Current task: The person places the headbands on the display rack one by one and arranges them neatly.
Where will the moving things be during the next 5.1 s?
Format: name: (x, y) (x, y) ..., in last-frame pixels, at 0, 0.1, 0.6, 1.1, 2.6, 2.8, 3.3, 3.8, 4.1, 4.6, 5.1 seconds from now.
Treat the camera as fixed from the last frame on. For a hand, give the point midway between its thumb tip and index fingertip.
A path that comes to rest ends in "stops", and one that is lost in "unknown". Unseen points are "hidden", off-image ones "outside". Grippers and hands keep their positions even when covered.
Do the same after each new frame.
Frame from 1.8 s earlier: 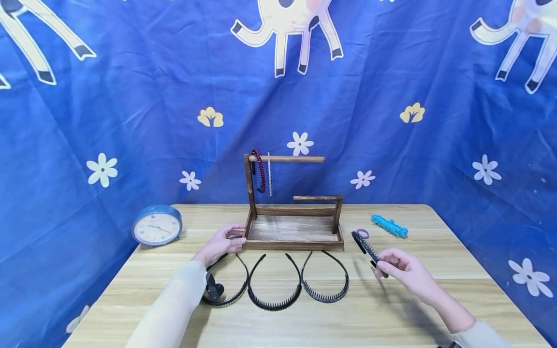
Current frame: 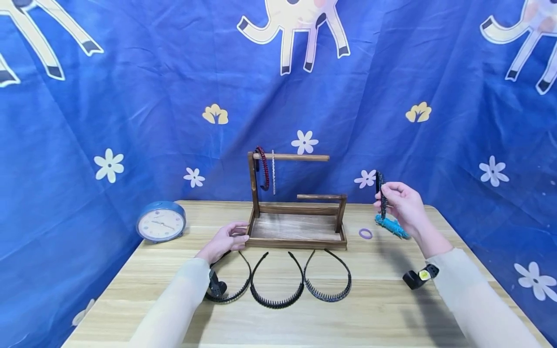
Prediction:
dark patterned toothed headband: (381, 194) (380, 191) (372, 181) (355, 168) (309, 164) (301, 164) (290, 169) (284, 170) stops
right hand: (369, 187) (369, 184) (358, 170) (340, 157) (295, 154) (286, 155) (273, 159) (265, 158) (263, 159) (264, 159) (269, 160)

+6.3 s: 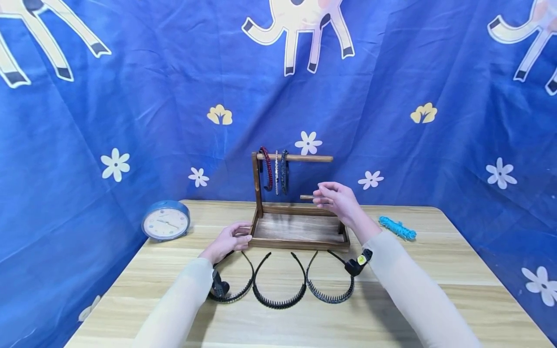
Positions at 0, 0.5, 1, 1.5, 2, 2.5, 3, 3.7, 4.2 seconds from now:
blue-and-white patterned headband: (330, 286) (330, 286) (330, 286) (330, 286) (330, 286) (330, 286) (330, 285) (330, 278) (331, 268)
right hand: (304, 186) (315, 208) (327, 238) (331, 268) (329, 290) (330, 298) (330, 299) (329, 293) (330, 284)

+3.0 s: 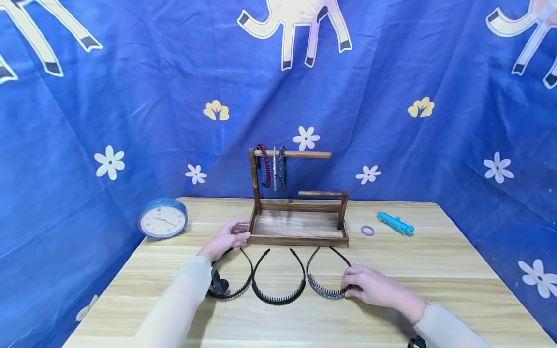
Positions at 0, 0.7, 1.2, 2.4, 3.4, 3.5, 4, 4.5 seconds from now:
blue-and-white patterned headband: (329, 281) (330, 274) (331, 264) (346, 252) (376, 231) (378, 227) (389, 206) (390, 190)
right hand: (329, 295) (328, 290) (329, 280) (341, 261) (373, 235) (375, 231) (387, 209) (386, 190)

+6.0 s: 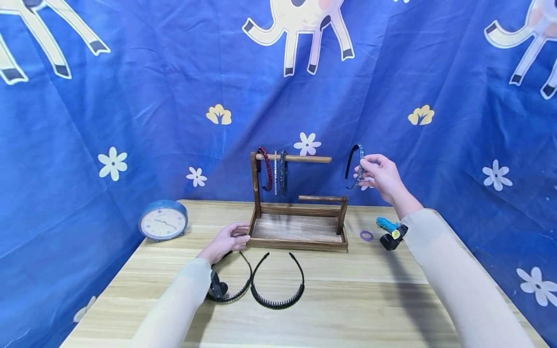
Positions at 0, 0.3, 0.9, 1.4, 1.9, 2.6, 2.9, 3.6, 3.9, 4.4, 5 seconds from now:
blue-and-white patterned headband: (358, 166) (350, 164) (332, 164) (313, 167) (300, 170) (294, 171) stops
right hand: (348, 160) (339, 158) (321, 158) (301, 160) (286, 164) (280, 165) (279, 165) (279, 165) (281, 166) (295, 169) (311, 182)

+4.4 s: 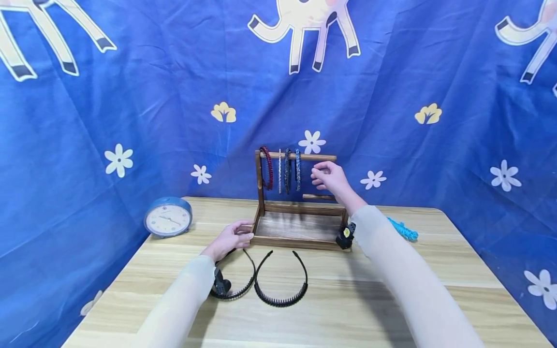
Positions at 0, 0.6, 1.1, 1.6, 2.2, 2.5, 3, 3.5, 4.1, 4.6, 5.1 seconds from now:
plain black toothed headband: (281, 287) (281, 287) (281, 287) (281, 287) (281, 287) (281, 287) (281, 287) (281, 286) (282, 286) (291, 284) (302, 274)
right hand: (299, 168) (315, 180) (316, 200) (310, 221) (295, 259) (288, 274) (283, 288) (282, 297) (286, 295) (293, 295) (306, 284)

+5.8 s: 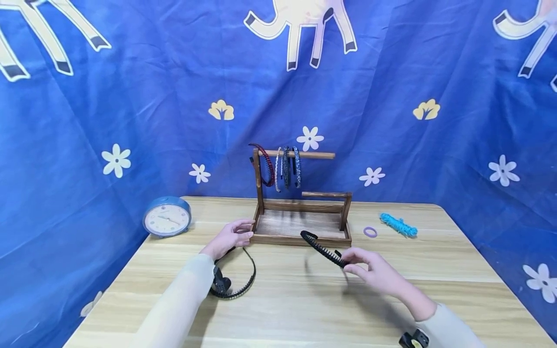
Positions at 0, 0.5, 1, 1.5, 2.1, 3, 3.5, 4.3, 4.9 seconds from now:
plain black toothed headband: (324, 250) (352, 233) (377, 209) (386, 187) (364, 170) (335, 160) (318, 164) (308, 167) (306, 168)
right hand: (328, 265) (357, 251) (384, 231) (384, 202) (358, 179) (327, 166) (310, 167) (297, 172) (295, 175)

